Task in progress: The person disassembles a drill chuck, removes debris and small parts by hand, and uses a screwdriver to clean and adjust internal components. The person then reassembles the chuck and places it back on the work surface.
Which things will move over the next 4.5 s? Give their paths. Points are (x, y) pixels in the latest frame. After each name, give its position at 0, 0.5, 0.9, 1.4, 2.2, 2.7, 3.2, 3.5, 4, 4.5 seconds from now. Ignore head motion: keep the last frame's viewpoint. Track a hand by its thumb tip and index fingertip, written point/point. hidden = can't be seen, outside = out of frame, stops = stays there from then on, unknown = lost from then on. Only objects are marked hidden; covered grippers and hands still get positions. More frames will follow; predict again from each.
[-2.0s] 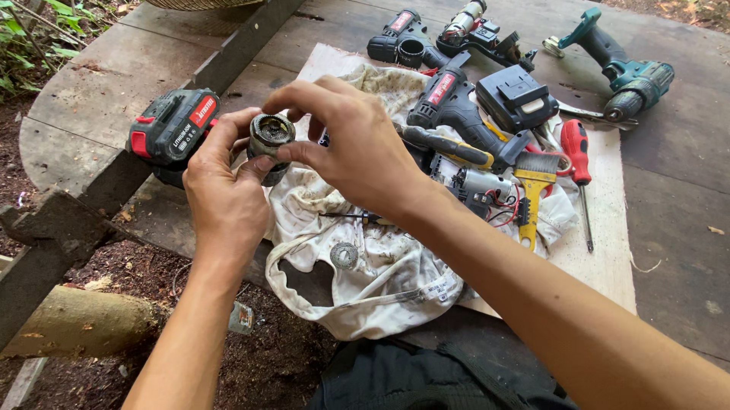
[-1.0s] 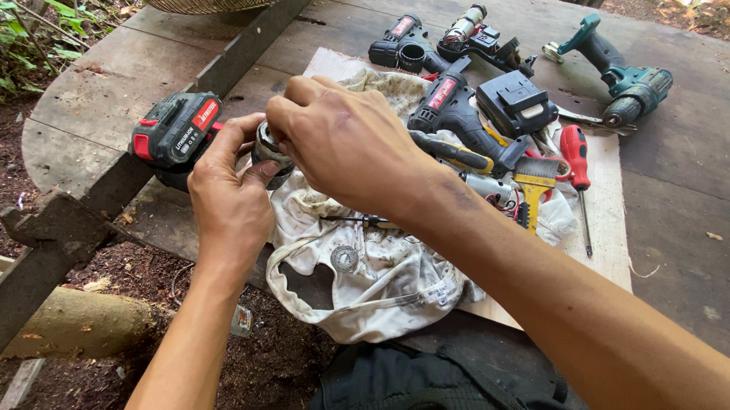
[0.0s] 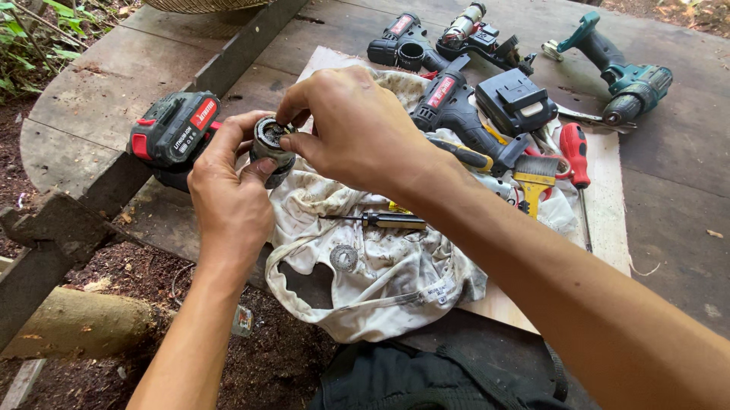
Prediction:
cylindrical metal drill chuck and gearbox: (271, 146) (269, 148) (271, 145) (273, 145) (277, 150) (277, 148) (278, 133) (287, 151) (295, 166) (299, 160)
left hand: (269, 159)/(268, 117) (273, 160)/(269, 117) (267, 160)/(269, 115) (266, 162)/(269, 117) (269, 165)/(275, 120) (270, 165)/(274, 120) (278, 147)/(271, 110) (294, 166)/(273, 109) (330, 175)/(277, 144) (338, 168)/(280, 144)
right hand: (286, 139)/(280, 116) (287, 143)/(292, 133) (293, 142)/(290, 131) (296, 120)/(286, 103) (306, 140)/(298, 133) (298, 131)/(299, 115) (293, 104)/(304, 113) (298, 121)/(305, 128) (305, 140)/(304, 129) (312, 134)/(318, 130)

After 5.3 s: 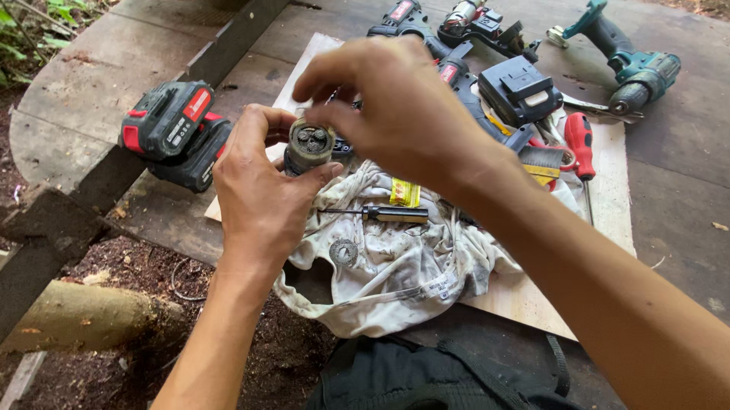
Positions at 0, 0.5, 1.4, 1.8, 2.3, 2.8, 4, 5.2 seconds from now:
cylindrical metal drill chuck and gearbox: (308, 149) (286, 139) (287, 141) (298, 142) (301, 148) (300, 144) (293, 141) (294, 143)
flat round metal washer: (343, 252) (343, 252) (341, 202) (343, 102) (307, 111) (311, 108) (293, 123) (294, 127)
left hand: (341, 163)/(294, 126) (307, 146)/(266, 113) (305, 158)/(269, 118) (316, 159)/(281, 117) (321, 161)/(285, 118) (319, 158)/(283, 118) (316, 152)/(273, 121) (322, 150)/(279, 121)
right hand: (319, 115)/(306, 93) (371, 104)/(362, 90) (341, 223)/(341, 190) (375, 105)/(337, 102) (308, 103)/(305, 114) (328, 108)/(310, 78) (294, 125)/(305, 107) (298, 133)/(311, 124)

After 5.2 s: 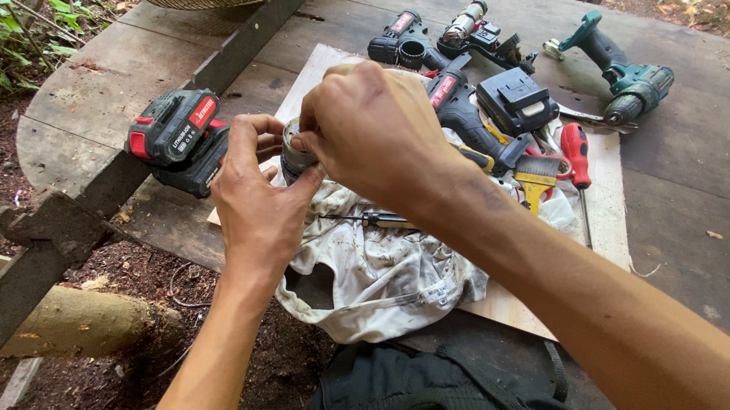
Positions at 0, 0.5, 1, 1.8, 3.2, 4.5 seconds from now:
cylindrical metal drill chuck and gearbox: (297, 150) (295, 148) (285, 147) (270, 143) (283, 146) (287, 151)
flat round metal washer: (298, 134) (294, 135) (283, 132) (270, 133) (286, 136) (291, 141)
small black and yellow screwdriver: (376, 219) (376, 219) (373, 213) (343, 116) (345, 136) (364, 119)
left hand: (323, 156)/(282, 128) (321, 156)/(274, 126) (309, 158)/(267, 126) (289, 155)/(256, 122) (300, 156)/(272, 127) (302, 156)/(263, 121)
right hand: (301, 140)/(313, 131) (354, 109)/(349, 98) (380, 211)/(387, 196) (336, 114)/(341, 94) (320, 138)/(328, 126) (352, 118)/(351, 104)

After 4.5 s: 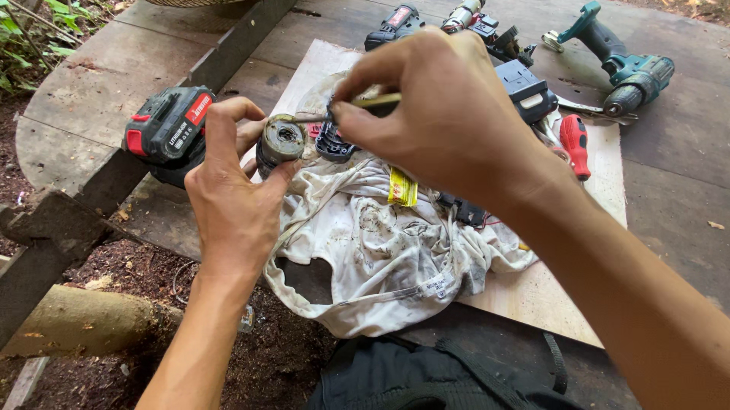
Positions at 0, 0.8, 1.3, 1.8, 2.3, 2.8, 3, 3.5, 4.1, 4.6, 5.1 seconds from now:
cylindrical metal drill chuck and gearbox: (281, 146) (276, 142) (266, 134) (276, 136) (277, 132) (279, 132) (270, 132) (270, 133) (273, 141) (287, 162) (298, 161)
flat round metal washer: (284, 136) (279, 129) (266, 121) (280, 124) (283, 121) (282, 118) (270, 116) (273, 121) (275, 130) hidden hidden
small black and yellow screwdriver: (351, 109) (334, 128) (326, 114) (322, 94) (326, 105) (340, 99) (320, 120) (345, 106) (329, 209) (339, 213) (339, 213)
left hand: (296, 151)/(256, 116) (293, 149)/(273, 108) (275, 150)/(258, 101) (292, 151)/(273, 104) (291, 144)/(272, 123) (289, 149)/(281, 124) (280, 148)/(272, 126) (280, 148)/(259, 117) (284, 145)/(240, 116) (308, 162)/(270, 123) (316, 168)/(284, 129)
right hand: (343, 110)/(343, 96) (308, 127)/(315, 108) (300, 112)/(301, 91) (313, 101)/(307, 82) (303, 102)/(306, 88) (318, 97)/(318, 85) (320, 104)/(324, 127) (336, 92)/(332, 95) (333, 211)/(346, 197) (307, 144)/(316, 135) (320, 151)/(338, 147)

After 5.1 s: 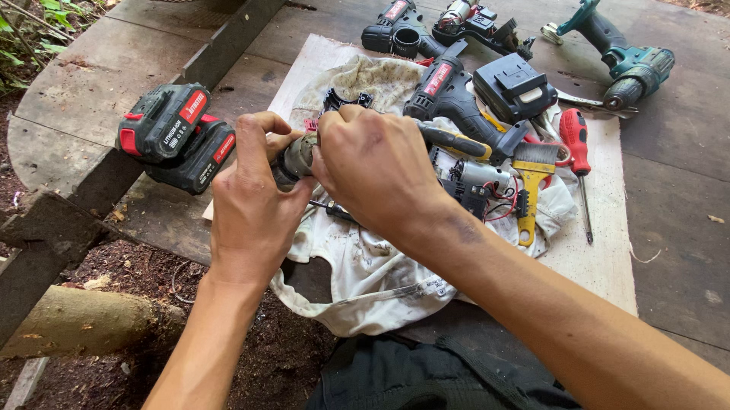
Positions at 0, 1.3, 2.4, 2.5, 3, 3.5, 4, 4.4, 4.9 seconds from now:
cylindrical metal drill chuck and gearbox: (295, 159) (299, 162) (265, 141) (266, 141) (273, 142) (288, 151) (274, 144) (285, 146) (286, 145)
flat round metal washer: hidden (310, 155) (262, 124) (263, 124) (273, 131) (291, 141) (274, 133) (288, 134) (290, 134)
small black and yellow screwdriver: (340, 212) (340, 212) (361, 193) (366, 153) (329, 139) (338, 127) (325, 149) (341, 130) (351, 135)
left hand: (314, 167)/(281, 128) (316, 172)/(281, 127) (284, 150)/(253, 111) (283, 152)/(256, 115) (301, 152)/(265, 124) (311, 155)/(284, 135) (302, 148)/(267, 127) (302, 153)/(283, 118) (305, 154)/(264, 116)
right hand: (318, 150)/(336, 145) (314, 163)/(330, 163) (372, 189)/(380, 184) (373, 155)/(385, 149) (329, 153)/(324, 128) (332, 138)/(324, 109) (336, 146)/(319, 145) (346, 142)/(344, 119) (345, 142)/(345, 112)

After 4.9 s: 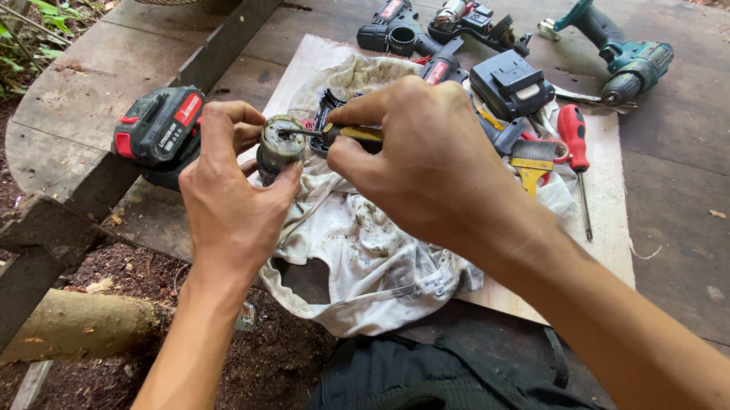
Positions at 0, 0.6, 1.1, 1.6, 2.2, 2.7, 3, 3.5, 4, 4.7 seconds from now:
flat round metal washer: (284, 136) (282, 133) (273, 126) (280, 127) stops
small black and yellow screwdriver: (344, 136) (341, 149) (325, 152) (335, 155) (347, 142) (341, 146) (346, 152) (337, 150) (339, 154) (342, 154)
right hand: (338, 143)/(339, 112) (326, 143)/(334, 113) (330, 152)/(316, 145) (331, 161)/(335, 137) (352, 150)/(350, 122) (353, 136)/(345, 162) (354, 138)/(353, 172) (349, 149)/(335, 151) (348, 148)/(333, 150) (353, 145)/(336, 158)

